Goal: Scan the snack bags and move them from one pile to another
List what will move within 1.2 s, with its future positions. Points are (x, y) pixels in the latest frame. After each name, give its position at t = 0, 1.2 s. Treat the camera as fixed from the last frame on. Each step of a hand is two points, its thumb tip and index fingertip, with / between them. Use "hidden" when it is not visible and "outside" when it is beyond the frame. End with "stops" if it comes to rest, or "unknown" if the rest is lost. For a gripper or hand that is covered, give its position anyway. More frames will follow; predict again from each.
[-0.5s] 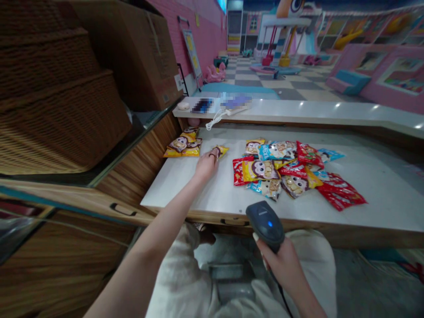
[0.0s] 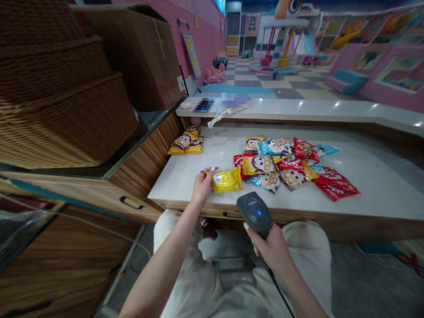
gray barcode scanner: (255, 213) (241, 211)
right hand: (245, 225)/(248, 234) (235, 224)/(240, 232)

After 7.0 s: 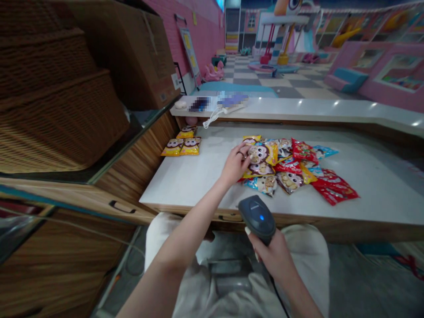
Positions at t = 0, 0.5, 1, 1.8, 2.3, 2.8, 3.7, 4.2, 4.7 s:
gray barcode scanner: (258, 218) (251, 216) (249, 221) (247, 220) (245, 215) (248, 216) (259, 222) (249, 220) (246, 216)
yellow snack bag: (191, 146) (191, 145) (210, 175) (213, 175) (214, 177) (214, 176) (258, 142) stops
yellow snack bag: (173, 147) (172, 147) (187, 170) (186, 171) (186, 171) (186, 171) (186, 171) (197, 169) (212, 179)
left hand: (249, 158)/(251, 147) (198, 153)/(186, 145) (215, 189)/(206, 170) (201, 176)/(211, 169) (200, 178)/(212, 169) (201, 178)/(211, 170) (229, 164)/(224, 149) (195, 172)/(194, 163) (207, 177)/(212, 174)
right hand: (245, 230)/(247, 240) (240, 228)/(243, 237) (239, 236)/(240, 243) (236, 234)/(237, 241) (235, 227)/(236, 233) (237, 230)/(238, 236) (246, 234)/(248, 244) (239, 235)/(241, 246) (235, 228)/(236, 235)

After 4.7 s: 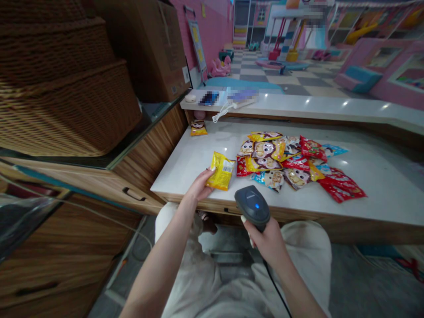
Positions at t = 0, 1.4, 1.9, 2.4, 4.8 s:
gray barcode scanner: (253, 207) (266, 214) (272, 214) (264, 212) (262, 210)
yellow snack bag: (221, 171) (253, 143) (266, 141) stops
yellow snack bag: (198, 128) (198, 128) (198, 128) (200, 127) (228, 164)
left hand: (216, 169)/(220, 167) (251, 150)/(252, 141) (269, 141)/(269, 128) (205, 137)/(201, 126) (217, 165)/(218, 163)
right hand: (242, 217)/(243, 225) (256, 225)/(257, 235) (261, 225)/(263, 236) (254, 222)/(257, 232) (250, 222)/(250, 229)

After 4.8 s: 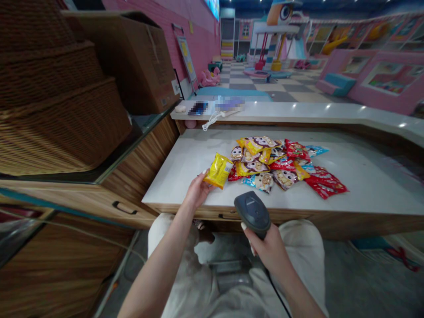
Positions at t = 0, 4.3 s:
gray barcode scanner: (253, 213) (346, 268)
yellow snack bag: (219, 170) (262, 133)
left hand: (208, 172)/(210, 170) outside
right hand: (243, 226)/(243, 233) (333, 272)/(329, 278)

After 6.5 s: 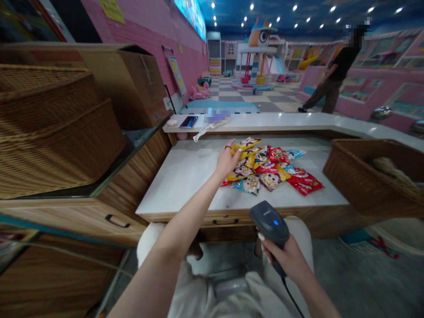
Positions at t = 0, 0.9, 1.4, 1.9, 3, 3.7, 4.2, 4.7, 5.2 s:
gray barcode scanner: hidden (259, 215) (243, 218) (242, 217) (258, 218) (248, 215) (242, 210) (241, 210) (245, 212)
yellow snack bag: (242, 151) (242, 151) (242, 151) (242, 151) (245, 152) (212, 182) (213, 187) (213, 188) (185, 167)
yellow snack bag: (241, 148) (213, 189) (209, 198) (208, 196) (171, 172) stops
left hand: (238, 153)/(236, 142) (210, 188)/(207, 188) (211, 199)/(203, 195) (209, 198)/(202, 193) (249, 159)/(248, 145) (206, 182)/(207, 181) (211, 188)/(211, 186) (211, 191)/(210, 186) (188, 175)/(185, 167)

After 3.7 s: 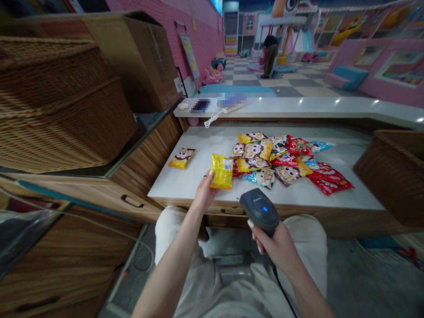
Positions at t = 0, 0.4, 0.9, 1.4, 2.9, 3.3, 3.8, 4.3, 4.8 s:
gray barcode scanner: (260, 209) (254, 204) (253, 203) (257, 206) (252, 207) (244, 206) (242, 207) (250, 208) (255, 208)
yellow snack bag: (257, 149) (257, 149) (257, 149) (257, 149) (222, 171) (224, 175) (225, 175) (193, 148) (191, 153)
yellow snack bag: (223, 171) (223, 176) (223, 177) (194, 153) stops
left hand: (216, 170)/(217, 170) (221, 177)/(221, 174) (221, 180)/(220, 174) (198, 162)/(195, 153) (214, 168)/(217, 170) (219, 172)/(224, 173) (219, 172)/(224, 175) (196, 153)/(193, 146) (235, 163)/(233, 148)
right hand: (247, 223)/(254, 237) (242, 216)/(248, 228) (242, 214)/(247, 226) (245, 218)/(251, 230) (241, 220)/(248, 230) (235, 218)/(239, 224) (233, 220)/(236, 226) (241, 221)/(247, 231) (245, 219)/(250, 229)

